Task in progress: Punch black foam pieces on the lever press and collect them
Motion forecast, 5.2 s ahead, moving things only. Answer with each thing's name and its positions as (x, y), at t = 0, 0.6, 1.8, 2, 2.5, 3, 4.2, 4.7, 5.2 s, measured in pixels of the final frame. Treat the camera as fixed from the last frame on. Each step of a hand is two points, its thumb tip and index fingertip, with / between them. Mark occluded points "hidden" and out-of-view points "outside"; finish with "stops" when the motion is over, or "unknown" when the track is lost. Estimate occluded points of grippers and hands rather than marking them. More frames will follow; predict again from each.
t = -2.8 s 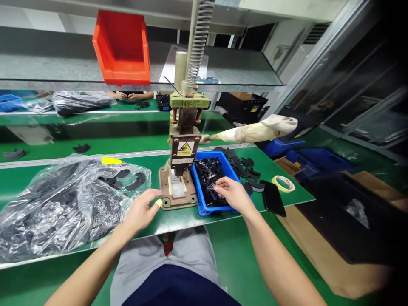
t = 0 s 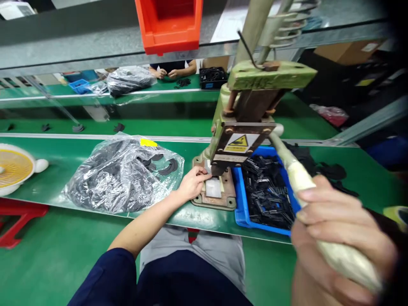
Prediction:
tape-wrapped press lever: (303, 187) (287, 187) (285, 185) (286, 185) (285, 187) (285, 187) (290, 186) stops
curved black foam piece: (171, 167) (172, 164) (178, 177) (181, 174) (202, 174) hidden (201, 177) stops
curved black foam piece: hidden hidden hidden hidden (167, 160) (167, 160) hidden hidden (164, 167)
left hand: (200, 180)/(212, 177) (175, 168)/(172, 164) (172, 182)/(174, 177) (178, 180)/(176, 175) (211, 174)/(202, 171) unknown
right hand: (327, 267)/(300, 224) (310, 255)/(294, 231) (292, 245)/(293, 238) (291, 243)/(293, 238) (294, 242)/(299, 237) (297, 248)/(305, 242) (294, 248)/(299, 244) (293, 246)/(299, 242) (292, 246)/(299, 244)

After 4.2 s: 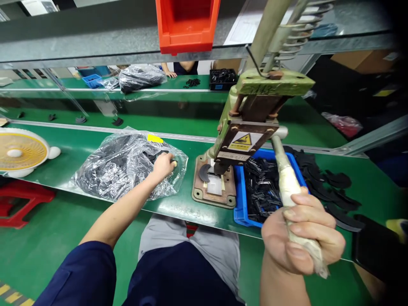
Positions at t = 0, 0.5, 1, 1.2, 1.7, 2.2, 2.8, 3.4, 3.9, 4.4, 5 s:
tape-wrapped press lever: (290, 187) (288, 187) (288, 186) (289, 185) (289, 186) (290, 186) (293, 185) (296, 187) (296, 185) (296, 183) outside
curved black foam piece: hidden hidden (170, 161) (169, 164) (170, 161) (177, 168) (216, 163) (224, 165) (222, 167) (221, 169) (208, 168)
left hand: (174, 164)/(174, 160) (169, 162)/(170, 157) (172, 166)/(174, 163) (170, 168)/(172, 165) (170, 169)/(172, 168) (171, 173)/(172, 168) (206, 170)/(201, 166) (210, 172)/(206, 169) unknown
right hand: (287, 238)/(292, 236) (286, 236)/(292, 234) (285, 236)/(292, 235) (284, 235)/(291, 235) (286, 236)/(291, 233) (287, 236)/(291, 233) (280, 235)/(291, 234) (282, 235)/(293, 233) (284, 238)/(296, 234) (283, 238)/(293, 232) (360, 147)/outside

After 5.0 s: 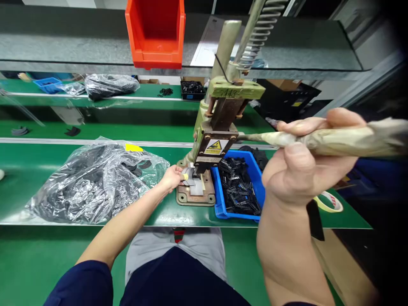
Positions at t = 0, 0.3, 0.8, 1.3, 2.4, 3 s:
tape-wrapped press lever: (306, 140) (298, 138) stops
curved black foam piece: (189, 180) (187, 185) (194, 208) (192, 216) (212, 232) (203, 232)
curved black foam piece: (189, 173) (187, 178) (194, 205) (192, 213) (206, 243) (205, 226)
left hand: (189, 177)/(183, 172) (186, 184)/(182, 177) (188, 202)/(194, 202) (188, 210)/(192, 208) (207, 241)/(206, 242) (191, 224)/(199, 226)
right hand: (284, 150)/(329, 119) (221, 180)/(218, 175) (194, 209)/(189, 215) (190, 217)/(187, 222) unknown

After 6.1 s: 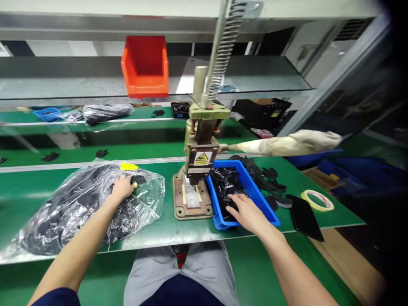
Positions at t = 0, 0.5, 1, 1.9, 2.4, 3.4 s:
thin black plastic strip: hidden hidden (227, 197) (228, 196) (195, 207) (194, 204)
curved black foam piece: (143, 182) (149, 183) (149, 186) (168, 184) (168, 186) (171, 189)
right hand: (229, 205)/(227, 197) (224, 203)/(220, 201) (226, 200)/(224, 197) (229, 199)/(228, 194) (193, 212)/(194, 210) (195, 209)/(194, 207)

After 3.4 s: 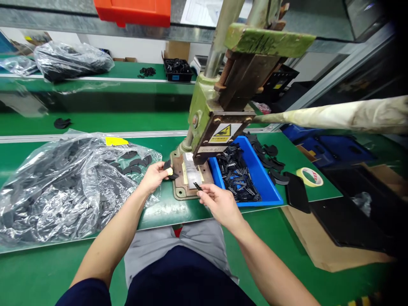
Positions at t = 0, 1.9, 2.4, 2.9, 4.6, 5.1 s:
tape-wrapped press lever: (331, 115) (331, 115) (331, 115) (260, 169) hidden hidden
thin black plastic strip: (198, 186) (191, 168) (193, 168) (194, 168) hidden hidden
curved black foam piece: (170, 169) (160, 170) (160, 170) (160, 170) (182, 170) (180, 173)
left hand: (174, 171)/(172, 168) (183, 170)/(188, 171) (181, 173)/(191, 170) (181, 173)/(191, 171) (193, 169)/(184, 169) (189, 170)/(182, 169)
right hand: (200, 192)/(197, 189) (242, 192)/(239, 187) unknown

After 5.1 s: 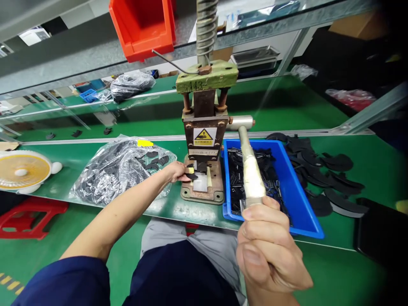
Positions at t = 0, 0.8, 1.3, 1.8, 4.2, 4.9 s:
tape-wrapped press lever: hidden (260, 181) hidden hidden (249, 177) (249, 172)
curved black foam piece: hidden (152, 164) (151, 164) (153, 166) (197, 167) (193, 173)
left hand: (196, 173)/(189, 170) (193, 167)/(187, 168) (151, 167)/(154, 163) (150, 173)/(149, 167) (197, 173)/(199, 165) (202, 157)/(201, 158)

